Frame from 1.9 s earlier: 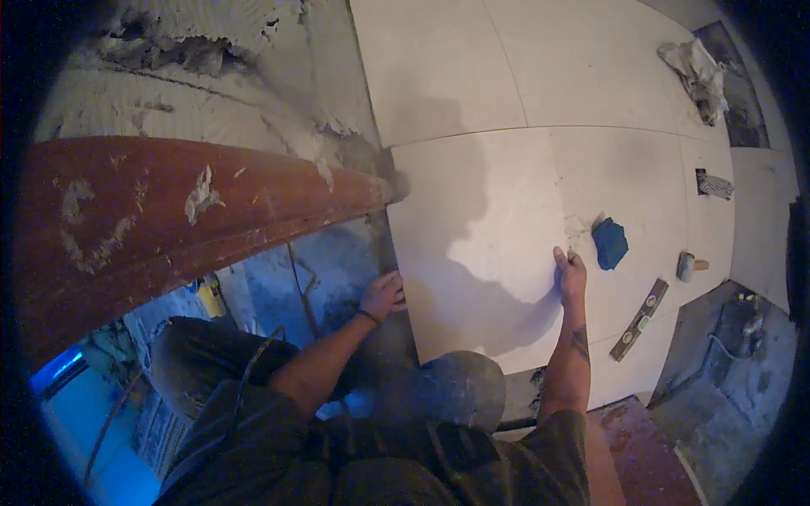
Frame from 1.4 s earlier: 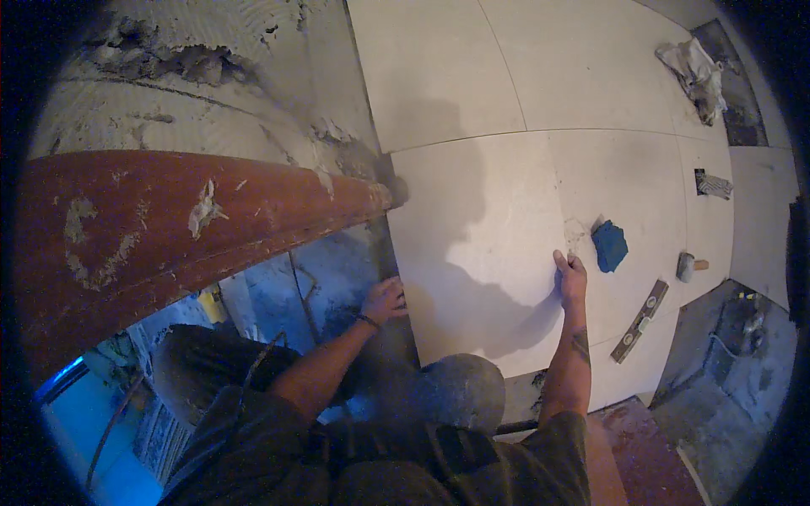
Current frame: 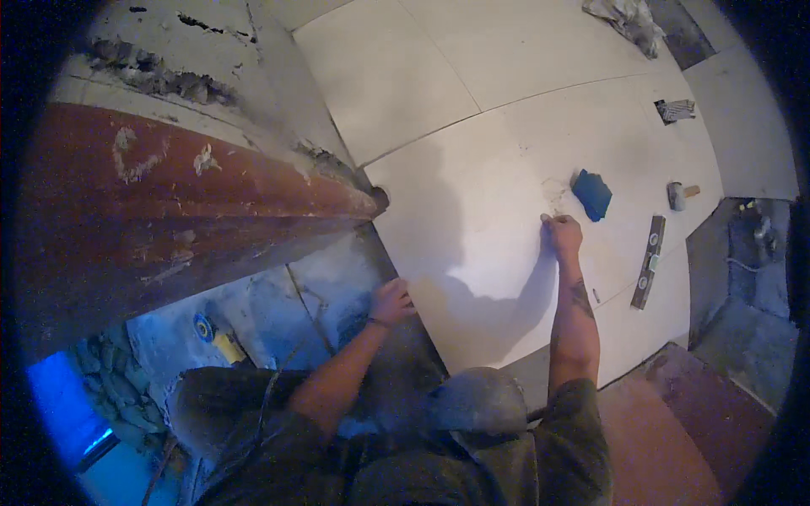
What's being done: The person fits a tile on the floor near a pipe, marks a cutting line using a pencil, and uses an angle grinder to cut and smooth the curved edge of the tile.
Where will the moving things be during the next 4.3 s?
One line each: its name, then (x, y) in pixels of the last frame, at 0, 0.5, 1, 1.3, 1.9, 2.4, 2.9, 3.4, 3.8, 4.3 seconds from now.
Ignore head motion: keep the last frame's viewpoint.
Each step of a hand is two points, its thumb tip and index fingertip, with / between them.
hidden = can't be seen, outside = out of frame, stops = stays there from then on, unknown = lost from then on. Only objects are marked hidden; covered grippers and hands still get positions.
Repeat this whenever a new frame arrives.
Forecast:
large white tile with a curved notch: (466, 240) (466, 237) (464, 238) (469, 238) (468, 264) (470, 243) (469, 240) (469, 240) (467, 243) (475, 245)
left hand: (393, 282)/(405, 282) (392, 285)/(407, 281) (400, 285)/(405, 281) (398, 281)/(405, 280) (389, 284)/(396, 287) (400, 286)/(403, 287) (397, 284)/(408, 285) (385, 287)/(405, 291) (412, 302)/(417, 302) (410, 302)/(414, 302)
right hand: (545, 217)/(556, 223) (546, 220)/(557, 225) (545, 221)/(558, 224) (552, 236)/(565, 232) (543, 343)/(539, 343) (547, 339)/(543, 337) (546, 337)/(545, 337) (546, 336)/(539, 339) (551, 343)/(549, 345) (543, 352)/(550, 350)

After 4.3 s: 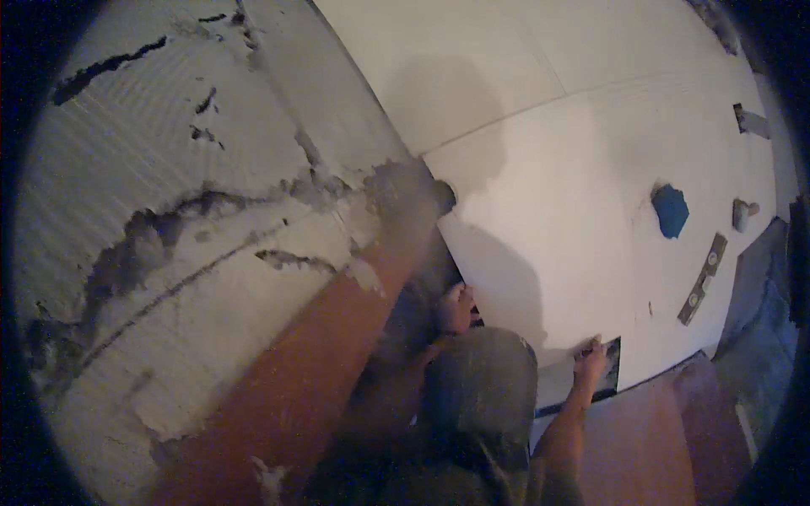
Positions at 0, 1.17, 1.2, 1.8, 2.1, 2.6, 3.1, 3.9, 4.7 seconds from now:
large white tile with a curved notch: (532, 225) (533, 220) (532, 221) (523, 225) (540, 226) (518, 233) (521, 203) (529, 237) (548, 239)
short pencil: (651, 309) (651, 309) (651, 309) (658, 282) hidden hidden hidden (584, 328) (498, 232)
left hand: (464, 288)/(467, 286) (457, 285)/(463, 274) (456, 284)/(463, 273) (450, 276)/(456, 270) (460, 279)/(461, 276) (435, 258)/(438, 258) (430, 246)/(427, 243) (439, 251)/(441, 249) (472, 282)/(476, 280)
right hand: (586, 340)/(592, 338) (587, 318)/(609, 316) (587, 319)/(609, 316) (646, 291)/(655, 287) (635, 307)/(641, 304) (605, 340)/(602, 339) (577, 338)/(577, 337) (577, 322)/(576, 323) (480, 232)/(484, 224)

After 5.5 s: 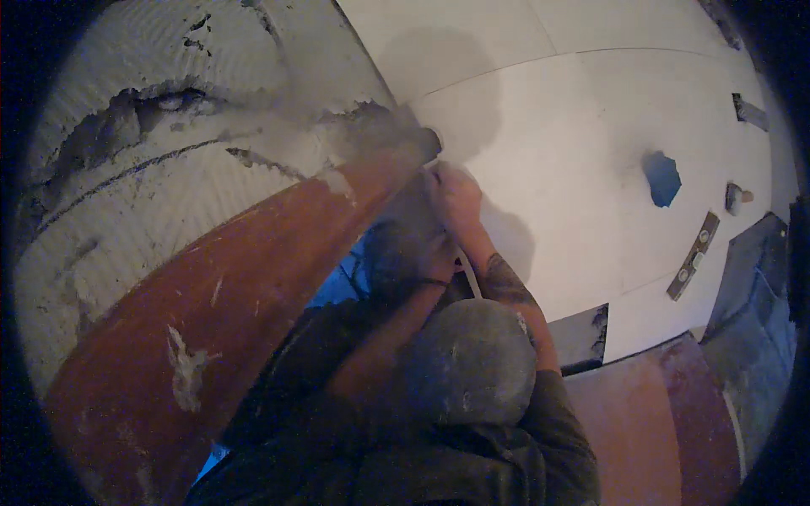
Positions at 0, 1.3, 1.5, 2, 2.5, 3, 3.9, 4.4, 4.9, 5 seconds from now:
short pencil: (437, 177) (456, 172) (441, 177) (450, 177) (455, 173) (470, 176) (658, 266) stops
left hand: (460, 245)/(456, 232) (458, 243)/(456, 238) (457, 243)/(453, 236) (463, 249)/(460, 237) (460, 241)/(460, 237) (463, 243)/(462, 239) (440, 224)/(439, 224) (453, 231)/(456, 227) stops
right hand: (432, 175)/(441, 174) (440, 174)/(450, 175) (434, 173)/(444, 175) (441, 171)/(450, 172) (446, 170)/(455, 173) (466, 172)/(472, 172) (614, 268)/(628, 275) (625, 276)/(642, 277) (621, 268)/(641, 274) (607, 280)/(627, 287)

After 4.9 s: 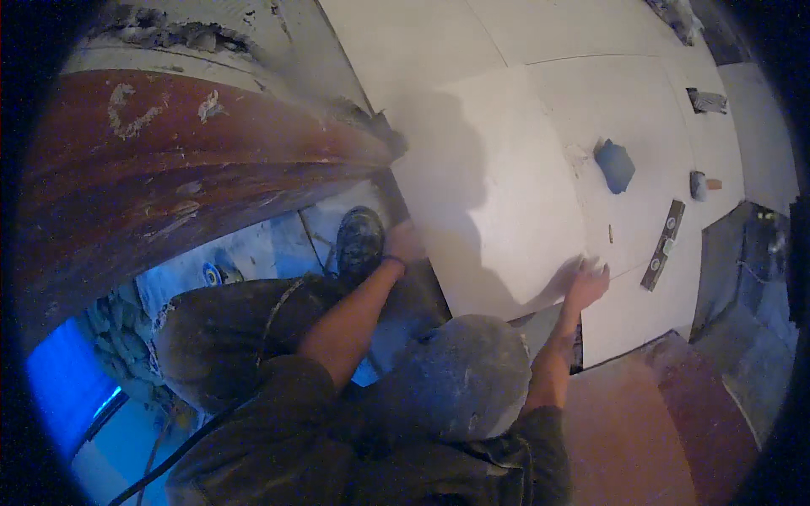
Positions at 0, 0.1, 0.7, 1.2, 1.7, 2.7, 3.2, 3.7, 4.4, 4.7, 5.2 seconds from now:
short pencil: (610, 233) (610, 233) (610, 233) (610, 233) (610, 233) (411, 148) (389, 152) (398, 148) stops
left hand: (419, 234)/(423, 225) (417, 236)/(421, 227) (418, 229)/(424, 224) (424, 236)/(427, 226) (423, 234)/(428, 226) (431, 235)/(432, 228) (426, 244)/(426, 231) (427, 237)/(428, 236) (426, 237)/(428, 234) (425, 239)/(427, 231) (430, 254)/(429, 244)
right hand: (584, 258)/(607, 263) (573, 273)/(595, 279) (573, 281)/(593, 290) (558, 283)/(579, 289) (601, 237)/(619, 235) (427, 155)/(428, 150) (410, 156)/(416, 156) (415, 157)/(420, 157) (416, 153)/(423, 154) stops

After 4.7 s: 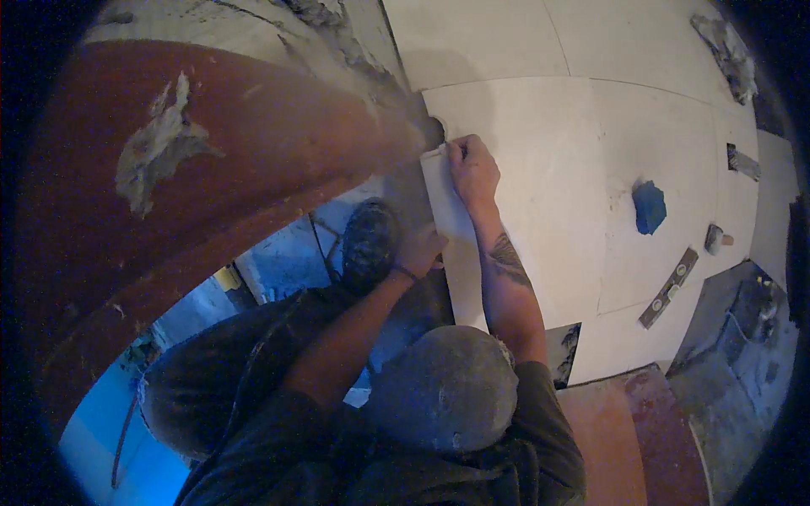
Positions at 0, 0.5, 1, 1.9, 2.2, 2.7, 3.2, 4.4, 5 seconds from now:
large white tile with a curved notch: (524, 202) (524, 203) (525, 204) (527, 205) (522, 202) (535, 206) (512, 202) outside hidden
short pencil: (454, 145) (455, 147) (458, 145) (455, 145) (448, 143) (461, 150) (621, 242) hidden hidden
left hand: (446, 242)/(448, 233) (445, 256)/(445, 244) (446, 239)/(446, 237) (449, 241)/(448, 233) (444, 246)/(443, 232) (455, 248)/(455, 237) (435, 235)/(441, 230) outside outside
right hand: (456, 144)/(462, 146) (456, 144)/(461, 147) (458, 143)/(463, 145) (455, 144)/(463, 145) (453, 143)/(459, 144) (462, 152)/(470, 152) (613, 249)/(626, 253) (552, 475)/(531, 451) outside

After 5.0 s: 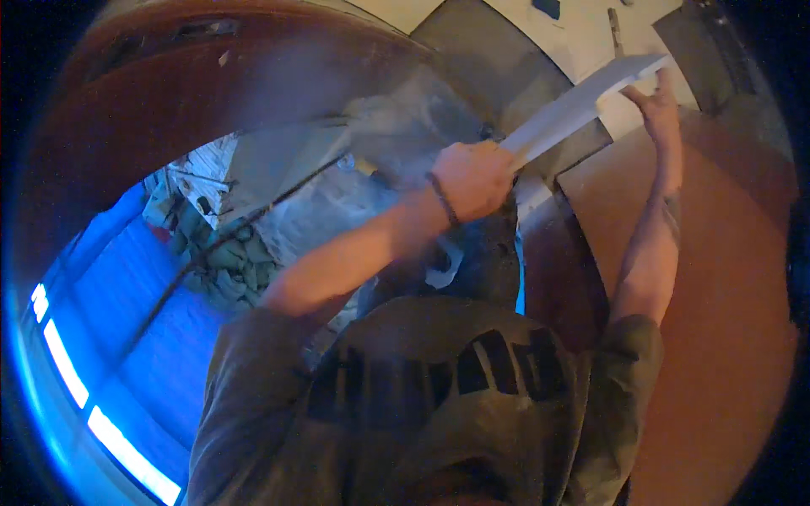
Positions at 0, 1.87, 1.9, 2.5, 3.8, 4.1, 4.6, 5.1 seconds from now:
large white tile with a curved notch: (576, 111) (356, 239) (356, 234) (355, 197) (362, 179) stops
yellow angle grinder: (363, 166) (363, 166) (363, 166) (363, 159) (357, 235) (355, 231) (354, 232) (360, 219)
left hand: (506, 178)/(495, 176) (311, 255)/(311, 253) (311, 250)/(310, 247) (318, 195)/(314, 188) (367, 229)/(376, 219) (363, 223)/(369, 213) (361, 225)/(367, 214) (361, 211)/(367, 201)
right hand: (619, 87)/(645, 63) (385, 241)/(390, 232) (384, 237)/(390, 227) (386, 170)/(387, 157) (366, 239)/(373, 228) (361, 238)/(367, 227) (361, 240)/(366, 228) (361, 233)/(365, 221)

